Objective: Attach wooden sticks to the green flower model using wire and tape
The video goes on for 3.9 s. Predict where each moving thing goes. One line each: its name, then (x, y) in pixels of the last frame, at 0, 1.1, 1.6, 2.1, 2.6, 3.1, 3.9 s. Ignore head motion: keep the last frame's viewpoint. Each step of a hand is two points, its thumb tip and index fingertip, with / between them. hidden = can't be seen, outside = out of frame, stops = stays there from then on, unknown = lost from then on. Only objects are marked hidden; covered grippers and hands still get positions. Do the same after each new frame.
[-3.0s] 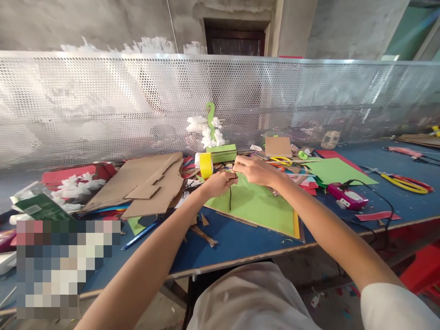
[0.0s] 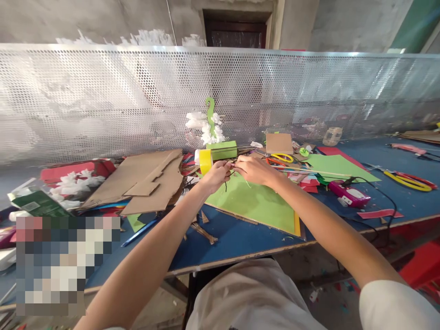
long thin wooden stick: (289, 170) (284, 165) (285, 165) (287, 167) (282, 167) (284, 168) (280, 168)
thin black wire: (226, 179) (229, 168) (232, 169) (226, 171) (238, 171) (239, 174) (241, 178)
left hand: (236, 162)/(230, 167) (238, 164)/(231, 160) (238, 165)/(232, 162) (232, 168)/(227, 161) (231, 162)/(224, 156) (243, 164)/(235, 160) (236, 159)/(231, 163)
right hand: (235, 169)/(236, 172) (240, 161)/(233, 159) (236, 161)/(234, 162) stops

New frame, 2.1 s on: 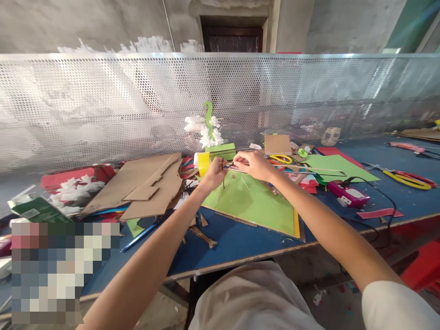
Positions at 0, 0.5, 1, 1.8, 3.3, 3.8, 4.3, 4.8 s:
thin black wire: (224, 173) (236, 173) (238, 176) (240, 180) (236, 177) (237, 177) (236, 178) (231, 181)
left hand: (230, 171)/(225, 164) (230, 164)/(222, 159) (241, 166)/(233, 162) (234, 161)/(229, 166) (235, 165)/(228, 162) (237, 162)/(228, 162) (234, 164)/(227, 160) (238, 164)/(231, 160)

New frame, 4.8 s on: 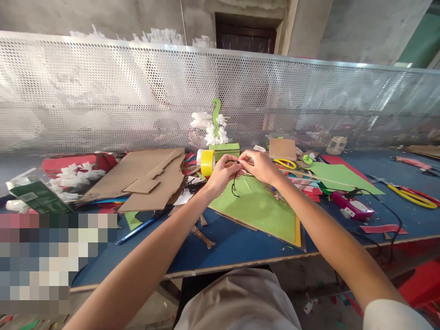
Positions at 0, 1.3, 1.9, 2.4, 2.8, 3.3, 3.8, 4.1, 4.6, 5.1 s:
long thin wooden stick: (286, 171) (297, 172) (298, 172) (303, 167) (297, 170) (296, 170) (297, 169) (290, 169) (287, 170) (279, 169)
thin black wire: (234, 182) (236, 180) (233, 182) (242, 179) (240, 180) (238, 180) (236, 179) (237, 178) (232, 173) (227, 169)
right hand: (241, 162)/(239, 163) (243, 158)/(242, 160) (241, 161)/(239, 163) (238, 165)/(236, 168) (239, 166)/(236, 168) (238, 167)/(236, 168) (239, 168)/(236, 169) (235, 171)/(234, 173) (235, 175)/(235, 177) (233, 179)/(234, 181)

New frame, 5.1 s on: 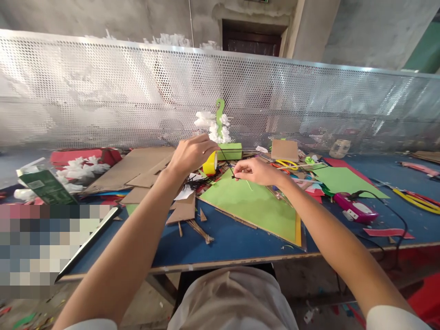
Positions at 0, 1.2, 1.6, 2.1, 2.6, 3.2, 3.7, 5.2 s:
long thin wooden stick: (280, 167) (280, 162) (293, 156) (281, 166) (278, 164) (287, 166) (282, 167) (283, 168)
thin black wire: (228, 165) (234, 162) (225, 186) (238, 163) (231, 166) (250, 174) (229, 153) (239, 161)
left hand: (216, 147)/(218, 150) (235, 169)/(233, 175) (239, 161)/(235, 168) (243, 173)/(243, 178) (230, 155)/(229, 162) (247, 184)/(250, 188) (229, 148)/(235, 150) (241, 162)/(239, 165)
right hand: (234, 176)/(235, 178) (238, 159)/(238, 160) (237, 169)/(235, 171) (241, 156)/(240, 157) (235, 168)/(234, 169) (243, 156)/(239, 157) (240, 164)/(235, 164) (245, 156)/(239, 157)

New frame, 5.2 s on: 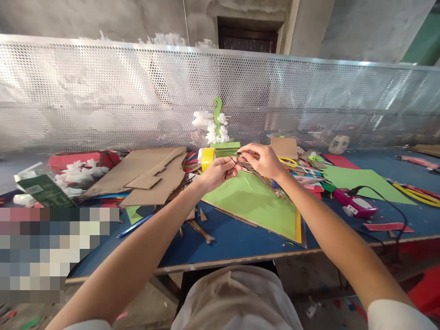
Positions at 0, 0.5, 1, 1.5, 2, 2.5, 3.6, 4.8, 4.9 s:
long thin wooden stick: (282, 166) (286, 177) (291, 171) (289, 169) (278, 167) (277, 159) (277, 158) (289, 157) (288, 150)
thin black wire: (237, 160) (243, 154) (237, 172) (239, 178) (235, 169) (232, 167) (230, 162) (218, 150) (217, 150)
left hand: (239, 161)/(238, 164) (240, 176)/(237, 183) (237, 157)/(237, 153) (243, 166)/(240, 173) (232, 157)/(226, 159) (228, 152)/(224, 154) (226, 151)/(218, 146) (220, 142)/(218, 145) (220, 142)/(217, 146)
right hand: (243, 155)/(237, 156) (252, 143)/(245, 143) (242, 155)/(235, 156) (242, 155)/(236, 157) (231, 152)/(230, 151) (224, 151)/(223, 150) (226, 146)/(222, 145) (223, 147)/(219, 150) (222, 149)/(220, 153)

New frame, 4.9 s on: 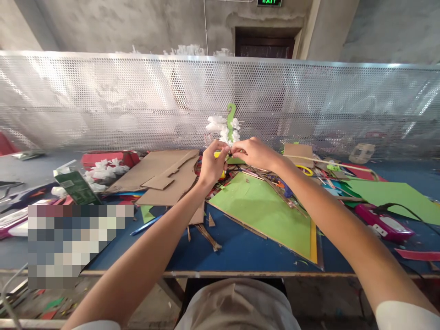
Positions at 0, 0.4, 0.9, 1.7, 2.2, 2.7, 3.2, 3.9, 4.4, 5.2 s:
long thin wooden stick: (304, 159) (285, 152) (290, 153) (303, 152) (298, 149) (297, 149) (301, 154) (303, 152) (309, 154) (313, 152)
thin black wire: (229, 156) (227, 159) (232, 155) (236, 166) (235, 166) (237, 159) (236, 156) (234, 162) stops
left hand: (232, 147)/(229, 151) (235, 154)/(229, 154) (234, 160)/(229, 153) (236, 162)/(231, 157) (240, 165)/(233, 157) (244, 161)/(236, 159) (241, 164)/(235, 162) (242, 162)/(234, 163) (239, 164)/(234, 161) (238, 164)/(232, 161)
right hand: (233, 155)/(231, 158) (232, 157)/(226, 155) (238, 152)/(238, 156) (237, 157)/(237, 160) (235, 152)/(244, 162) (233, 151)/(245, 161) (229, 146)/(247, 165) (235, 153)/(241, 155) (240, 155)/(241, 151) (247, 161)/(237, 154)

